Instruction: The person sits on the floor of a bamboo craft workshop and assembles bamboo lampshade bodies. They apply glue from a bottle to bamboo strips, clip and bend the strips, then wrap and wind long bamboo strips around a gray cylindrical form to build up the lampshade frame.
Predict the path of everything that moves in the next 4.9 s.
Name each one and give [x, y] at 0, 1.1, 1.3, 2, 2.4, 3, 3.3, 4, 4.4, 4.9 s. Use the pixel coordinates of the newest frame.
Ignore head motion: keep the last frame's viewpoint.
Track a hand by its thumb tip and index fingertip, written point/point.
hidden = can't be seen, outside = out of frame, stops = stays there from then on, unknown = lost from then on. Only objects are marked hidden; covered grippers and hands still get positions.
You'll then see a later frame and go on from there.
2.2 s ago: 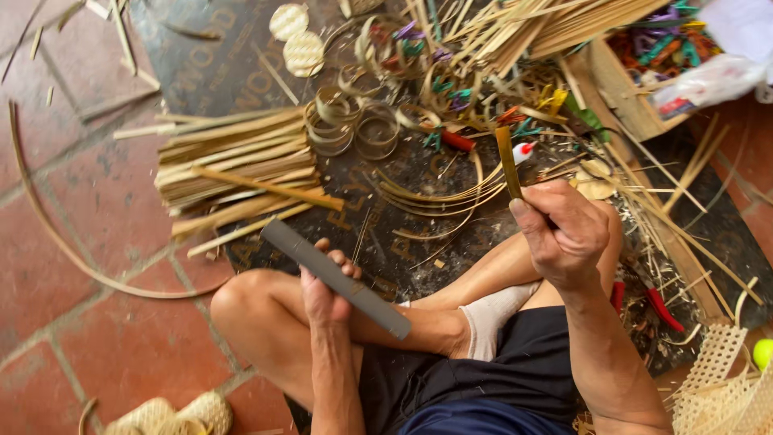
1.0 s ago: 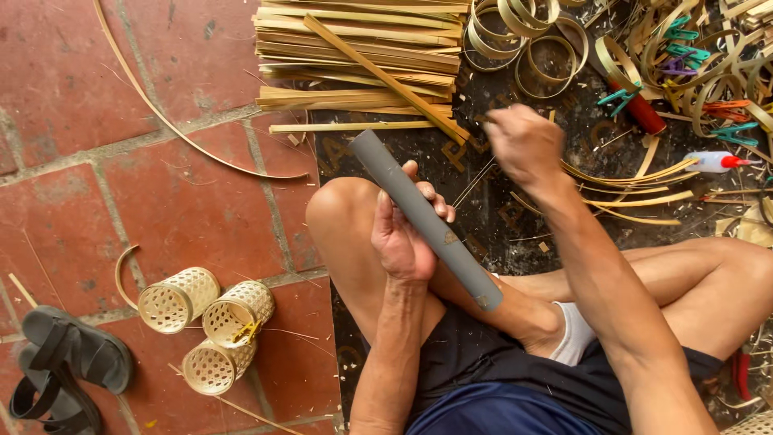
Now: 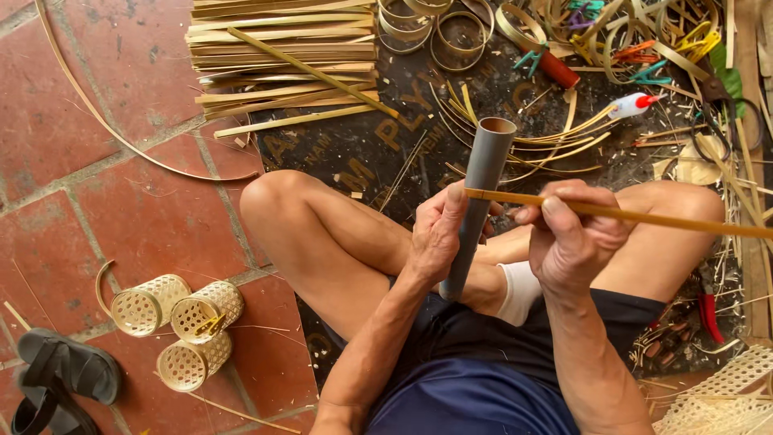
gray cylindrical pipe: [476, 208] [508, 237] [506, 219] [547, 315] [476, 217] [516, 268] [525, 302] [428, 192] [412, 183] [340, 174]
orange-yellow bamboo strip: [622, 214] [615, 232] [449, 134] [563, 314] [540, 212] [552, 235] [551, 276] [484, 168] [519, 165] [502, 137]
green-yellow bamboo strip: [313, 73] [313, 73] [313, 73] [313, 73] [313, 73] [313, 73] [313, 73] [313, 73] [313, 73] [300, 57]
left hand: [458, 194]/[487, 190] [501, 187]/[523, 219] [515, 179]/[524, 200] [553, 275]/[567, 318] [514, 217]/[528, 182] [518, 215]/[547, 239] [534, 266]/[573, 299] [416, 147]/[440, 178] [380, 148]/[412, 159] [287, 159]/[321, 133]
right hand: [554, 201]/[561, 196] [688, 272]/[689, 256] [640, 234]/[647, 217] [610, 268]/[590, 271] [649, 193]/[602, 199] [597, 233]/[590, 234] [591, 276]/[582, 217] [491, 186]/[513, 168] [505, 163]/[512, 166] [360, 89]/[371, 84]

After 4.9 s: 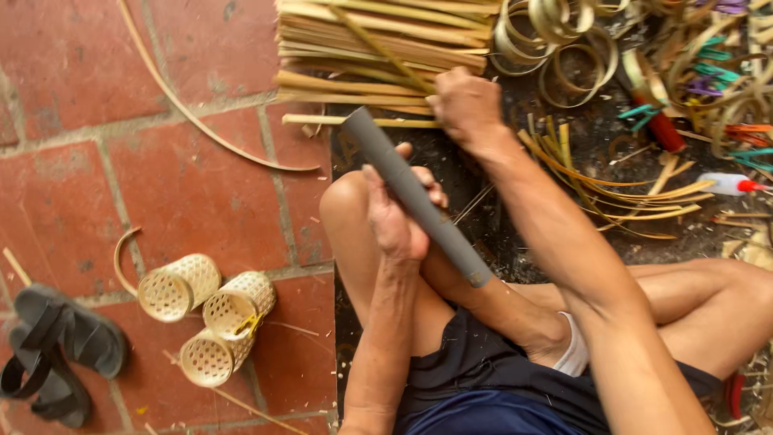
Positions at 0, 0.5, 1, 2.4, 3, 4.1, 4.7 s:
gray cylindrical pipe: [417, 197] [506, 227] [581, 299] outside [578, 319] [583, 406] [507, 250]
green-yellow bamboo strip: [389, 56] [750, 250] outside outside [687, 373] outside [613, 268]
left hand: [363, 169]/[405, 148] [476, 194]/[515, 200] [578, 262]/[590, 281] [613, 431]/[615, 432] [594, 324]/[623, 282] [613, 364]/[633, 421] [502, 197]/[527, 186]
right hand: [436, 98]/[448, 96] [684, 215]/[694, 213] outside [670, 376]/[645, 339] [655, 373]/[648, 341] outside/[710, 379] [601, 258]/[609, 253]

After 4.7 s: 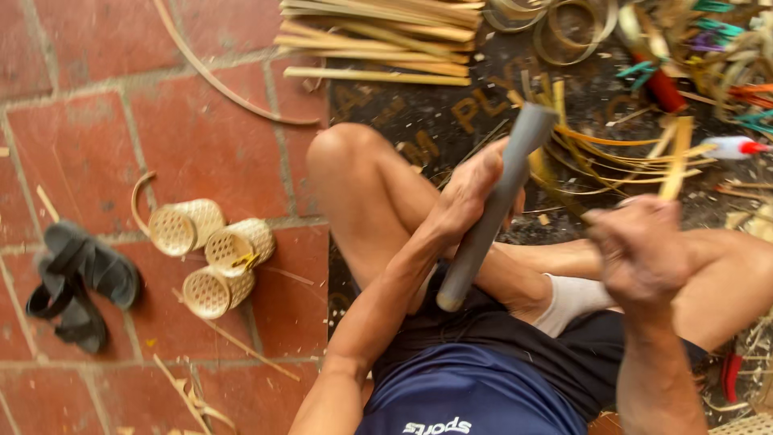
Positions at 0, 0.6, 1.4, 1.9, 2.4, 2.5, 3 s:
gray cylindrical pipe: [495, 208] [450, 150] [431, 175] [431, 181] [435, 175] [437, 172] [441, 184]
pale bamboo strip: hidden [347, 60] [439, 42] [464, 4] [466, 28] [465, 28] [407, 93]
olive-yellow bamboo strip: hidden hidden hidden [462, 44] [462, 47] [463, 48] [576, 90]
left hand: [491, 149]/[522, 146] [421, 115]/[449, 110] [395, 140]/[419, 114] [394, 144]/[420, 118] [399, 141]/[424, 114] [401, 141]/[425, 115] [424, 149]/[444, 139]
right hand: [592, 221]/[600, 217] [411, 70]/[421, 63] [447, 85]/[454, 74] [452, 71]/[460, 70] [458, 69]/[463, 74] [462, 67]/[463, 63] [582, 68]/[582, 75]

